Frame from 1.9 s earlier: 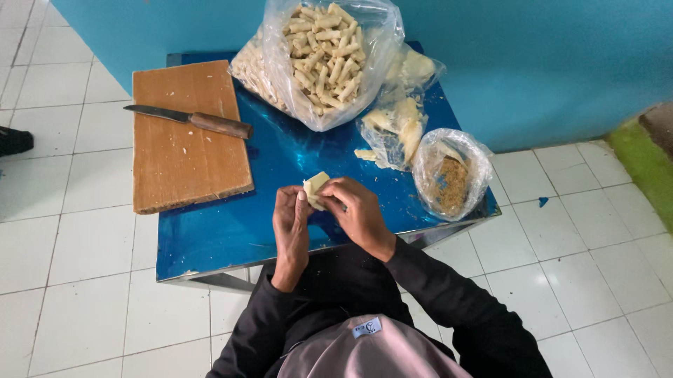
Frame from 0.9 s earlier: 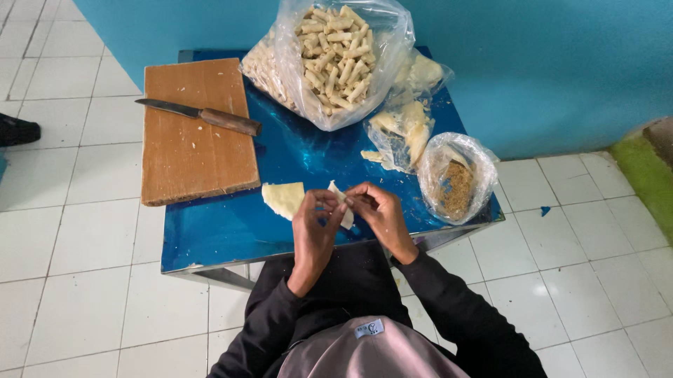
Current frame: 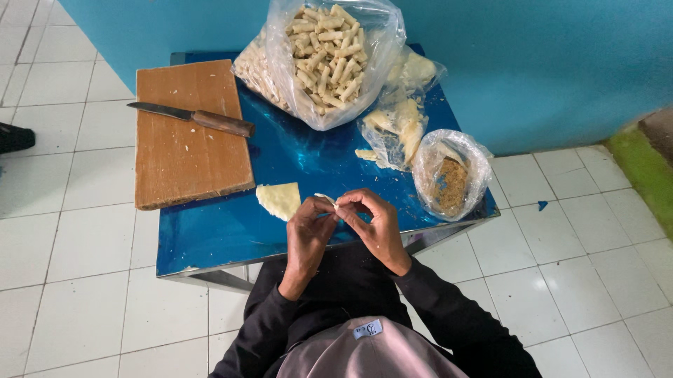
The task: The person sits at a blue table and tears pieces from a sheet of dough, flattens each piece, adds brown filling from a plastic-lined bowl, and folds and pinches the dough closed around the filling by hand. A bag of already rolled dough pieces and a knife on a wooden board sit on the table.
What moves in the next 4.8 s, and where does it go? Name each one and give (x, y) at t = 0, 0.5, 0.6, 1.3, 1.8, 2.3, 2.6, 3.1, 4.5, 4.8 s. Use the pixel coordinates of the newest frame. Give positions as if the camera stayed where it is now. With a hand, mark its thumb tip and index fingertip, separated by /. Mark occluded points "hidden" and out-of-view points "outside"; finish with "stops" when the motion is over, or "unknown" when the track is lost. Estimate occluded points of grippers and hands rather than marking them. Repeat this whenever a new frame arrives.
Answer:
thin triangular dough wrapper: (329, 204) (336, 208) (339, 209) (392, 185) (342, 204) stops
thin triangular dough wrapper: hidden hidden (323, 199) (296, 191) (284, 197) (278, 197) stops
left hand: (341, 215)/(335, 212) (337, 212)/(335, 214) (331, 211)/(331, 214) (279, 189)/(279, 193) (278, 202)/(264, 189) (292, 208)/(276, 191) (325, 218)/(323, 201) (327, 213)/(316, 205) (323, 206)/(322, 197) (327, 205)/(324, 193)
right hand: (341, 208)/(341, 204) (347, 206)/(342, 208) (356, 199)/(350, 201) (401, 179)/(397, 178) (410, 162)/(395, 154) (402, 142)/(405, 148) (404, 160)/(380, 166) (363, 201)/(339, 191) (436, 179)/(439, 180) (340, 207)/(340, 205)

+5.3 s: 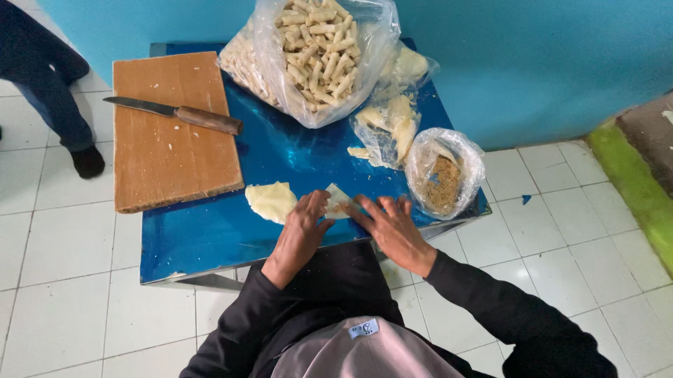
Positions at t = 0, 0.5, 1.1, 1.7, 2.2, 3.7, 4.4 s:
thin triangular dough wrapper: (338, 203) (341, 202) (337, 201) (336, 196) (335, 198) (331, 183) hidden
left hand: (331, 222)/(328, 198) (333, 212)/(332, 195) (337, 222)/(337, 202) (329, 196)/(331, 195) (336, 209)/(332, 203) (265, 200)/(254, 189) (269, 189)/(262, 192)
right hand: (378, 226)/(350, 207) (382, 213)/(364, 207) (357, 217)/(345, 203) (343, 194)/(343, 190) (342, 210)/(341, 202) (343, 183)/(328, 162) (282, 196)/(281, 181)

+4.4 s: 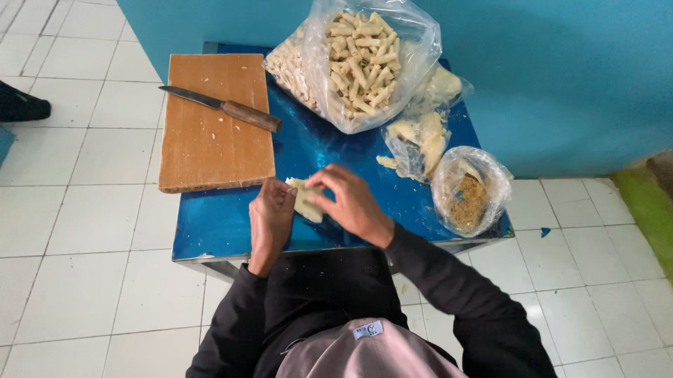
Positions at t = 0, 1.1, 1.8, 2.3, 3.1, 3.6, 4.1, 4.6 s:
thin triangular dough wrapper: (303, 194) (358, 208) stops
left hand: (294, 188)/(287, 191) (355, 235)/(359, 216) (355, 240)/(356, 218) (355, 240)/(353, 221) (351, 233)/(350, 219) (341, 216)/(333, 204) (341, 208)/(341, 195) (350, 227)/(352, 203)
right hand: (308, 196)/(308, 181) (444, 167)/(424, 156) (432, 156)/(409, 158) (384, 204)/(363, 191) (464, 188)/(452, 182) (448, 213)/(447, 208) (362, 208)/(363, 208) (394, 232)/(364, 213)

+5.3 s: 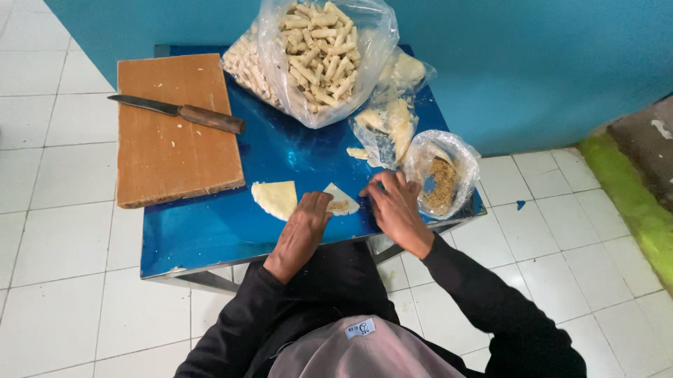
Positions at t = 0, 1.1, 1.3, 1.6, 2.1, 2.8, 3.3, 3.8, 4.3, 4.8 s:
stack of pale yellow dough wedges: (276, 197) (276, 197) (276, 197) (276, 197) (276, 197) (276, 197) (276, 197) (276, 197) (304, 186) (348, 201)
thin triangular dough wrapper: (340, 202) (333, 196) (333, 196) (331, 199) (334, 194) (331, 190) (331, 182) (316, 159) hidden hidden
left hand: (330, 217)/(332, 199) (327, 203)/(325, 201) (324, 198)/(328, 195) (330, 209)/(327, 204) (329, 199)/(327, 198) (327, 196)/(327, 186) (302, 187)/(294, 174) (275, 194)/(263, 182) (304, 183)/(302, 181) (297, 191)/(291, 204)
right hand: (372, 205)/(364, 196) (339, 195)/(340, 191) (339, 200)/(337, 195) (339, 210)/(337, 202) (339, 198)/(337, 196) (342, 196)/(339, 189) (348, 190)/(333, 176) (322, 159)/(317, 150) (304, 203)/(308, 182) (352, 203)/(349, 188)

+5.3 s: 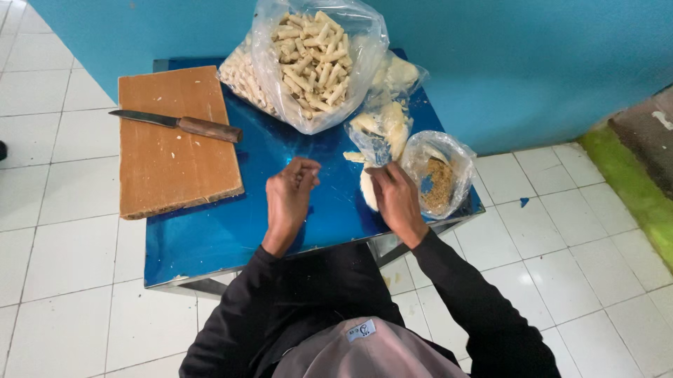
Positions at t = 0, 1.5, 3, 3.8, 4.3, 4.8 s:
stack of pale yellow dough wedges: (369, 188) (309, 196) (270, 209) stops
thin triangular dough wrapper: hidden (323, 208) (346, 170) (333, 209) stops
left hand: (316, 170)/(315, 166) (303, 199)/(312, 204) (278, 206)/(267, 190) (332, 240)/(332, 219) (321, 228)/(315, 210) (320, 227)/(314, 214)
right hand: (366, 183)/(359, 174) (323, 201)/(321, 199) (353, 174)/(353, 174) (391, 154)/(395, 161) (367, 203)/(334, 200) (359, 208)/(328, 198)

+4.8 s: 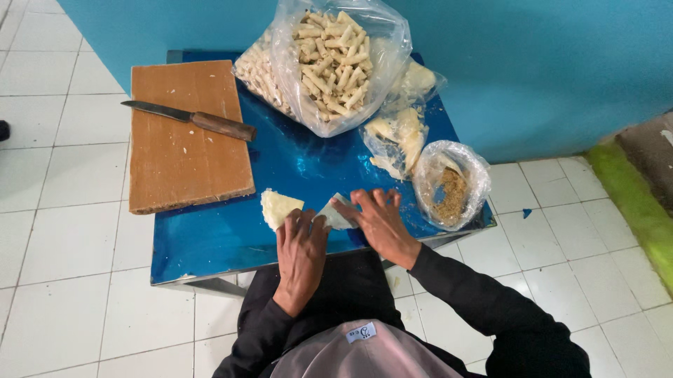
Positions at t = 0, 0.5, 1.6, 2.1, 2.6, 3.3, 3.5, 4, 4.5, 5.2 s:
left hand: (327, 230)/(322, 216) (323, 222)/(317, 215) (324, 211)/(317, 196) (338, 231)/(330, 203) (334, 222)/(335, 203) (338, 231)/(337, 215) (336, 219)/(333, 216) (334, 219)/(335, 211) (334, 208)/(331, 206) (287, 208)/(266, 191)
right hand: (366, 213)/(336, 201) (457, 179)/(446, 176) (359, 201)/(358, 197) (371, 230)/(344, 214) (380, 233)/(362, 224) (355, 226)/(344, 211) (349, 215)/(348, 211) (342, 218)/(340, 211) (342, 210)/(340, 207) (353, 216)/(342, 198)

